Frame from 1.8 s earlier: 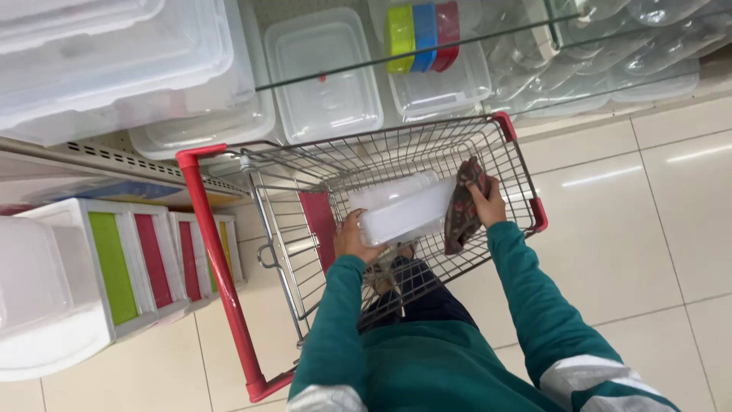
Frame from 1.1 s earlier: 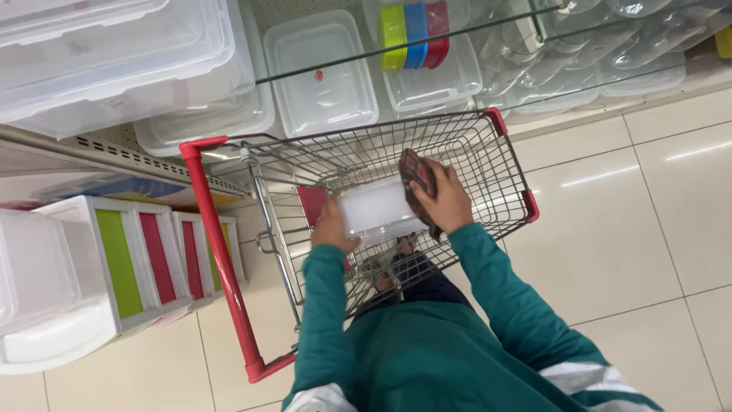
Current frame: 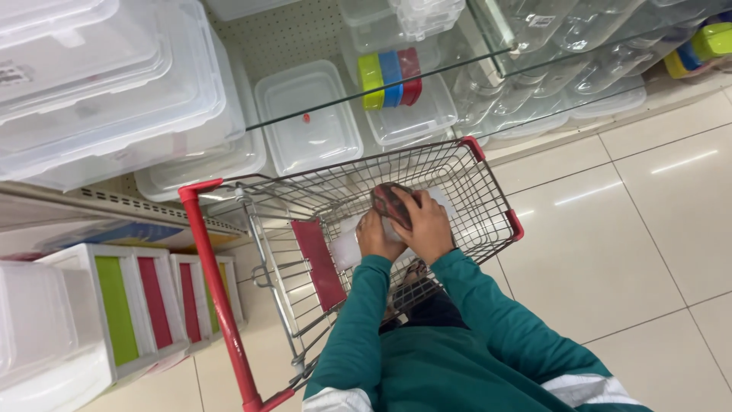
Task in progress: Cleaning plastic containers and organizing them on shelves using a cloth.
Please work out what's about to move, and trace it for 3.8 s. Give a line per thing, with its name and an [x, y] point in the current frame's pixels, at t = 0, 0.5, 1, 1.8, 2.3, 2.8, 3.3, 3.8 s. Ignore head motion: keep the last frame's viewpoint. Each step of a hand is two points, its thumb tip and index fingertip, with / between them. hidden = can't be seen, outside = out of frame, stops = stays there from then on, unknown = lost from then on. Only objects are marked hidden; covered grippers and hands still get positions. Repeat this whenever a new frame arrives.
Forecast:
large translucent lidded plastic container: [403, 223] [394, 230] [375, 243] [388, 244] [402, 253] [398, 254] [397, 259] [378, 238]
dark red patterned cloth: [392, 204] [431, 198] [412, 210] [419, 206] [399, 252] [407, 230] [446, 237] [429, 256]
left hand: [410, 235]/[384, 206] [382, 255]/[373, 219] [357, 274]/[331, 244] [358, 284]/[350, 248] [359, 277]/[351, 269] [356, 282]/[350, 274] [367, 268]/[350, 277] [370, 254]/[332, 235]
right hand: [392, 223]/[395, 187] [427, 218]/[434, 185] [412, 227]/[408, 200] [421, 218]/[432, 191] [390, 271]/[378, 239] [413, 243]/[410, 234] [438, 239]/[457, 232] [423, 243]/[440, 248]

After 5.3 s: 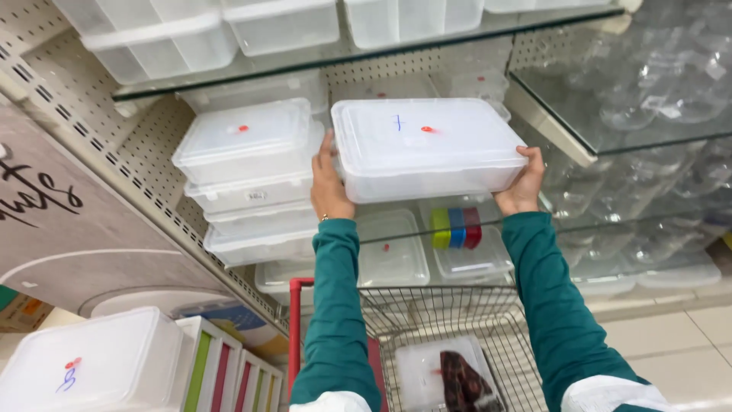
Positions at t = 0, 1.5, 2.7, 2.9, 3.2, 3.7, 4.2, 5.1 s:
large translucent lidded plastic container: [428, 149] [391, 89] hidden hidden hidden hidden hidden hidden
translucent lidded plastic container with label: [440, 372] [440, 372] [440, 372] [440, 372] [427, 361] [430, 362] [422, 339] [417, 297]
dark red patterned cloth: [464, 382] [464, 382] [464, 382] [464, 382] [445, 378] [458, 377] [436, 357] [477, 264]
left hand: [338, 182]/[329, 133] [380, 131]/[363, 89] [406, 308]/[410, 287] [402, 361]/[392, 338] [408, 402]/[390, 386] [411, 381]/[395, 392] [418, 357]/[391, 345] [387, 310]/[374, 293]
right hand: [523, 149]/[500, 135] [413, 107]/[426, 77] [440, 313]/[434, 300] [445, 365]/[442, 334] [431, 385]/[436, 352] [443, 365]/[453, 336] [427, 351]/[426, 320] [460, 282]/[465, 257]

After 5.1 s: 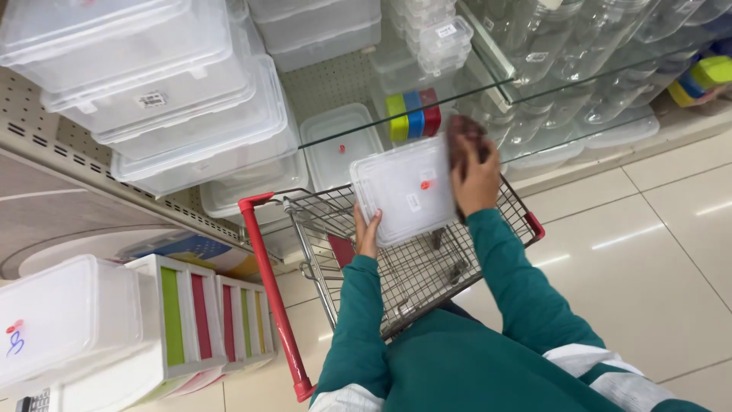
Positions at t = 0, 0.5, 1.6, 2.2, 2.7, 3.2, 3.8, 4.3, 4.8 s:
translucent lidded plastic container with label: [409, 191] [401, 181] [417, 154] [430, 152] [458, 134] [465, 165] [456, 168] [456, 198] [444, 185]
dark red patterned cloth: [463, 149] [450, 130] [436, 119] [468, 99] [543, 110] [566, 141] [416, 181] [484, 144] [524, 138]
left hand: [378, 210]/[359, 196] [370, 207]/[354, 193] [411, 185]/[362, 161] [422, 187]/[375, 156] [455, 191]/[401, 121] [407, 182]/[409, 178] [413, 210]/[379, 188] [446, 237]/[404, 185] [434, 244]/[387, 197]
right hand: [456, 166]/[460, 136] [451, 158]/[452, 119] [440, 140]/[438, 102] [455, 109]/[473, 65] [575, 92]/[541, 74] [607, 133]/[577, 108] [423, 200]/[424, 155] [483, 147]/[479, 114] [520, 108]/[526, 98]

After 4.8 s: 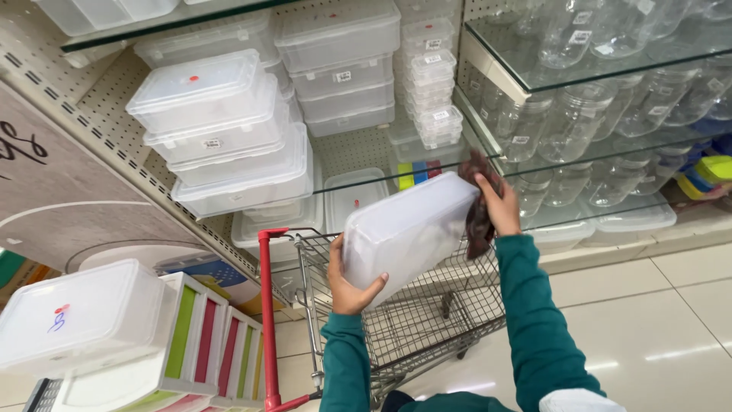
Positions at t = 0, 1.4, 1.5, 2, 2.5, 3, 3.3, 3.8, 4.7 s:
translucent lidded plastic container with label: [409, 235] [405, 230] [407, 222] [377, 221] [386, 250] [376, 255] [371, 257] [410, 249] [372, 162]
dark red patterned cloth: [479, 204] [404, 206] [380, 215] [431, 211] [412, 205] [423, 241] [415, 279] [423, 332] [423, 332]
left hand: [382, 274]/[348, 233] [418, 243]/[375, 215] [413, 241]/[374, 214] [331, 242]/[341, 238] [350, 273]/[365, 267] [346, 290]/[359, 282] [357, 288]/[382, 279] [348, 256]/[380, 247] [352, 199]/[320, 186]
right hand: [477, 180]/[488, 174] [402, 233]/[405, 191] [382, 245]/[379, 203] [423, 230]/[442, 198] [408, 223]/[418, 192] [420, 248]/[434, 230] [412, 271]/[416, 258] [444, 223]/[421, 225] [417, 167]/[424, 159]

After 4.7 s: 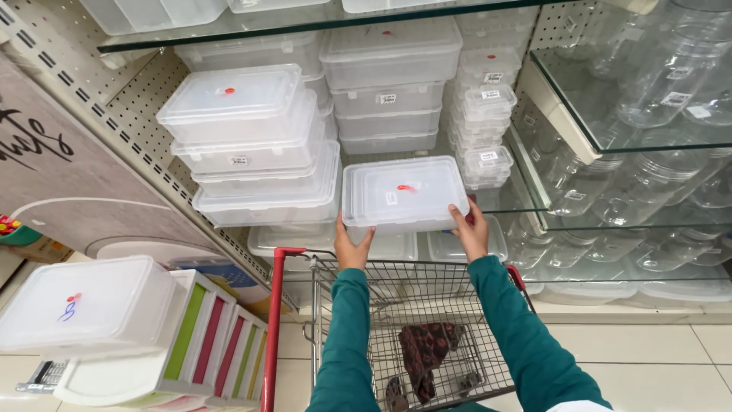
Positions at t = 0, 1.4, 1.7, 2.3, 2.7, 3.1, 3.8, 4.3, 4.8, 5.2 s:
translucent lidded plastic container with label: [404, 195] [393, 40] [384, 53] [385, 43] [390, 44] [386, 41] hidden hidden hidden hidden
dark red patterned cloth: [427, 353] [427, 353] [427, 353] [427, 353] [427, 353] [427, 353] [427, 353] [413, 345] [444, 343] [455, 361]
wire shopping cart with red handle: [412, 343] [412, 343] [412, 343] [412, 343] [412, 343] [412, 343] [412, 343] [412, 343] [412, 343] [378, 309]
left hand: [375, 230]/[342, 209] [355, 65]/[333, 35] [346, 63]/[323, 42] [344, 51]/[319, 30] [350, 47]/[325, 42] [380, 92]/[363, 55] [393, 368]/[388, 365] [401, 381]/[380, 379] [398, 379]/[381, 366] [398, 370]/[388, 381]
right hand: [452, 207]/[461, 197] [441, 52]/[460, 41] [431, 41]/[454, 53] [435, 32]/[456, 31] [435, 28]/[452, 32] [431, 73]/[452, 52] [410, 346]/[411, 324] [391, 363]/[395, 348] [434, 319]/[443, 296] [447, 379]/[442, 336]

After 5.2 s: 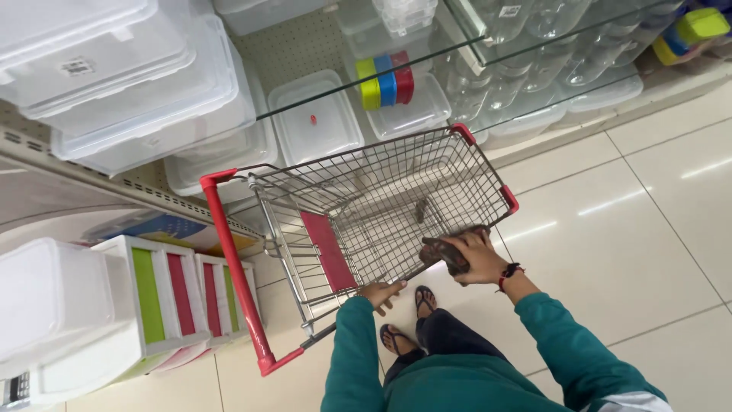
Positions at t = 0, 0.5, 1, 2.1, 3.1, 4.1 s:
dark red patterned cloth: [448, 251] [447, 265] [435, 268] [379, 270] [335, 258] [322, 229]
wire shopping cart with red handle: [368, 231] [383, 258] [380, 274] [315, 351] [279, 345] [272, 362]
left hand: [405, 282]/[396, 293] [407, 309]/[394, 319] [406, 320]/[388, 325] [388, 321]/[386, 342] [353, 299]/[346, 306] [316, 247]/[296, 241]
right hand: [456, 276]/[441, 237] [469, 261]/[458, 252] [454, 259]/[446, 255] [392, 267]/[366, 256] [357, 257]/[327, 250] [335, 225]/[328, 218]

